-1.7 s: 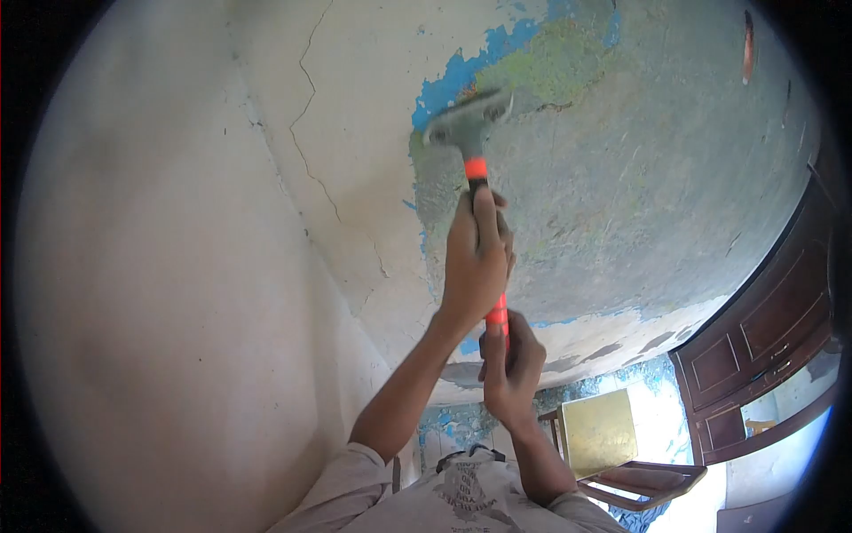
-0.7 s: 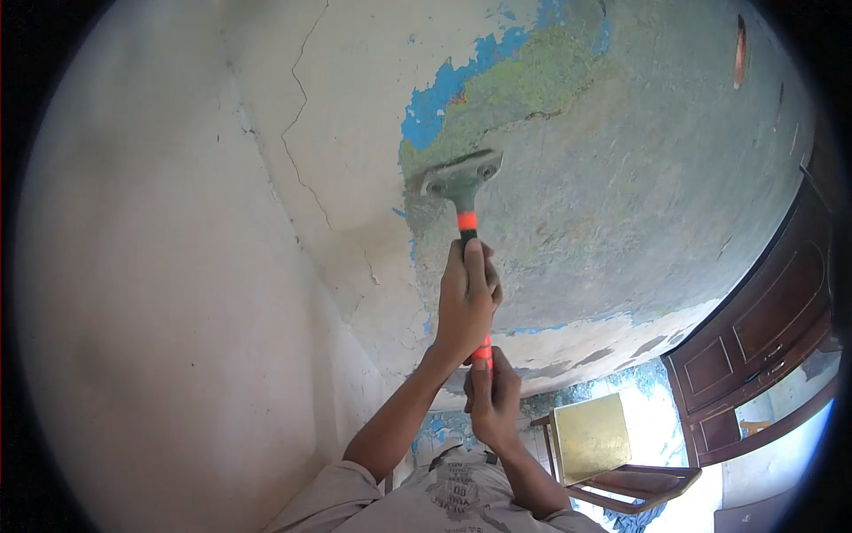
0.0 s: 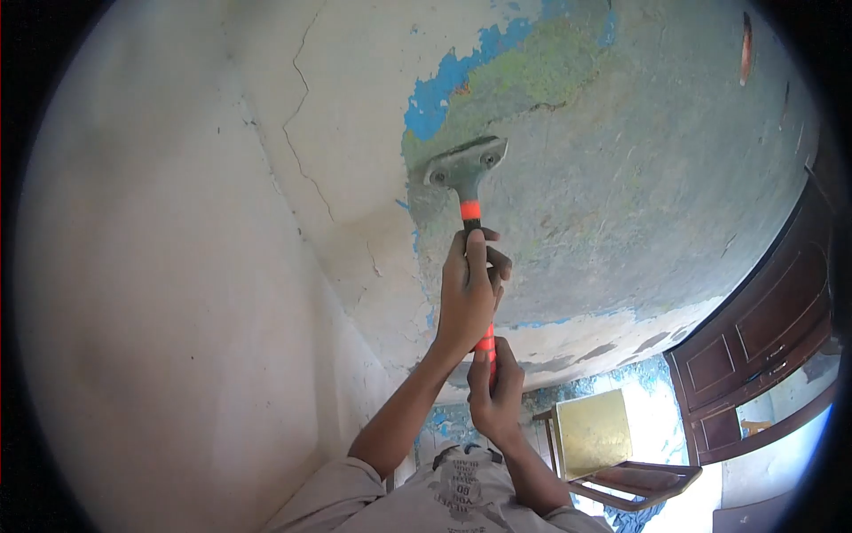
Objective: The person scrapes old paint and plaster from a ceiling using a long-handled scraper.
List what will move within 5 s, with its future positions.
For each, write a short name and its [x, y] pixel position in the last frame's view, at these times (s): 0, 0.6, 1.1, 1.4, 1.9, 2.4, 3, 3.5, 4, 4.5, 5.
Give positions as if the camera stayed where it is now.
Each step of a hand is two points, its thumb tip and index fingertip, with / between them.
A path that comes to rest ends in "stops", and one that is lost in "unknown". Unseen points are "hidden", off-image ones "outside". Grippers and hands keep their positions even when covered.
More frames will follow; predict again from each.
metal scraper with orange and black handle: [477, 255] [476, 242] [472, 258] [469, 252] [470, 236] [465, 247] [475, 228] [473, 236] [486, 212] [480, 232] [492, 198]
left hand: [479, 226]/[498, 237] [476, 212]/[498, 227] [472, 228]/[498, 245] [470, 217]/[481, 255] [472, 200]/[480, 241] [470, 204]/[476, 247] [478, 188]/[484, 232] [478, 197]/[485, 239] [487, 172]/[495, 218] [485, 184]/[493, 228] [498, 156]/[500, 205]
right hand: [482, 345]/[475, 346] [482, 339]/[474, 343] [472, 349]/[467, 348] [470, 348]/[463, 344] [462, 340]/[458, 333] [449, 347]/[449, 336] [460, 330]/[457, 327] [464, 337]/[460, 331] [475, 325]/[469, 319] [472, 335]/[467, 330] [479, 313]/[472, 304]

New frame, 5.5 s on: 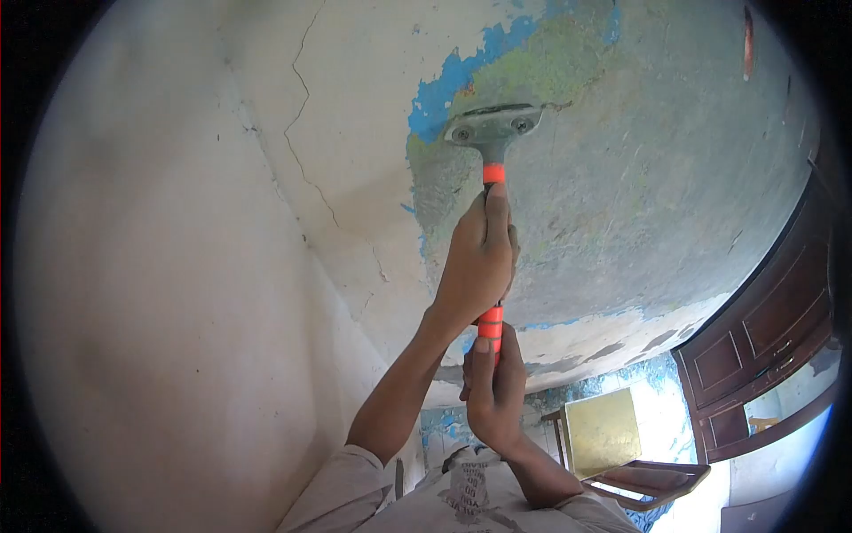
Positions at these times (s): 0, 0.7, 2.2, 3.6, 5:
metal scraper with orange and black handle: [494, 228] [502, 223] [509, 210] [478, 308] [438, 256]
left hand: [502, 180]/[505, 223] [510, 179]/[512, 218] [517, 162]/[521, 204] [481, 289]/[491, 312] [416, 362]/[428, 389]
right hand: [485, 339]/[473, 327] [494, 331]/[484, 319] [499, 328]/[491, 310] [518, 285]/[509, 269] [441, 166]/[438, 207]

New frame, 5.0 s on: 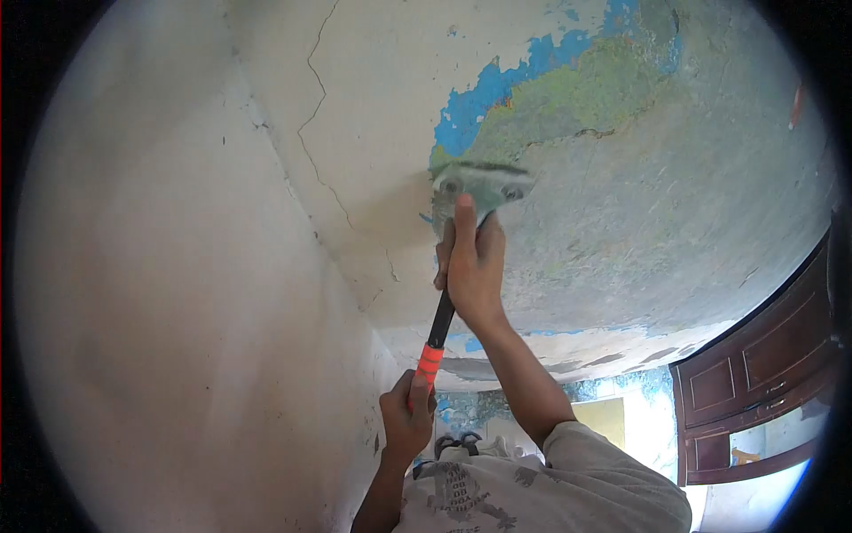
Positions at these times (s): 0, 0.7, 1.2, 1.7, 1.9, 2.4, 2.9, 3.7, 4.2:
left hand: [419, 375]/[428, 399] [406, 370]/[416, 398] [409, 369]/[418, 395] [401, 365]/[414, 394] [409, 365]/[419, 394] [395, 363]/[406, 393] [407, 362]/[418, 391] [396, 366]/[409, 396] [404, 366]/[416, 395]
right hand: [466, 189]/[457, 229] [459, 192]/[446, 218] [462, 196]/[448, 240] [467, 190]/[453, 236] [469, 184]/[457, 231] [465, 192]/[453, 234] [474, 185]/[459, 232] [453, 197]/[442, 237] [459, 191]/[445, 240]

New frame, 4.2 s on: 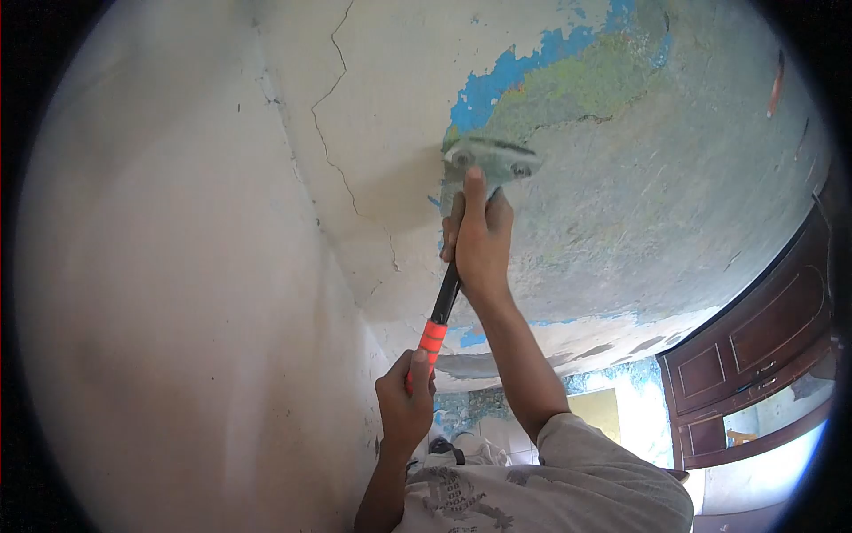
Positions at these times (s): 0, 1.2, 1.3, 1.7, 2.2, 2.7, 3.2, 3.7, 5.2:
metal scraper with orange and black handle: [458, 251] [464, 247] [463, 248] [454, 259] [466, 244] [459, 254] [459, 246] [464, 258] [477, 246]
left hand: [418, 351]/[430, 382] [432, 351]/[443, 382] [429, 351]/[441, 377] [425, 356]/[435, 383] [434, 349]/[447, 379] [432, 354]/[443, 380] [432, 350]/[442, 376] [432, 351]/[440, 378] [444, 344]/[450, 375]
right hand: [477, 167]/[463, 216] [474, 156]/[463, 202] [474, 163]/[462, 206] [458, 176]/[457, 220] [471, 153]/[466, 203] [459, 167]/[455, 211] [464, 158]/[457, 202] [472, 176]/[463, 213] [482, 160]/[470, 202]

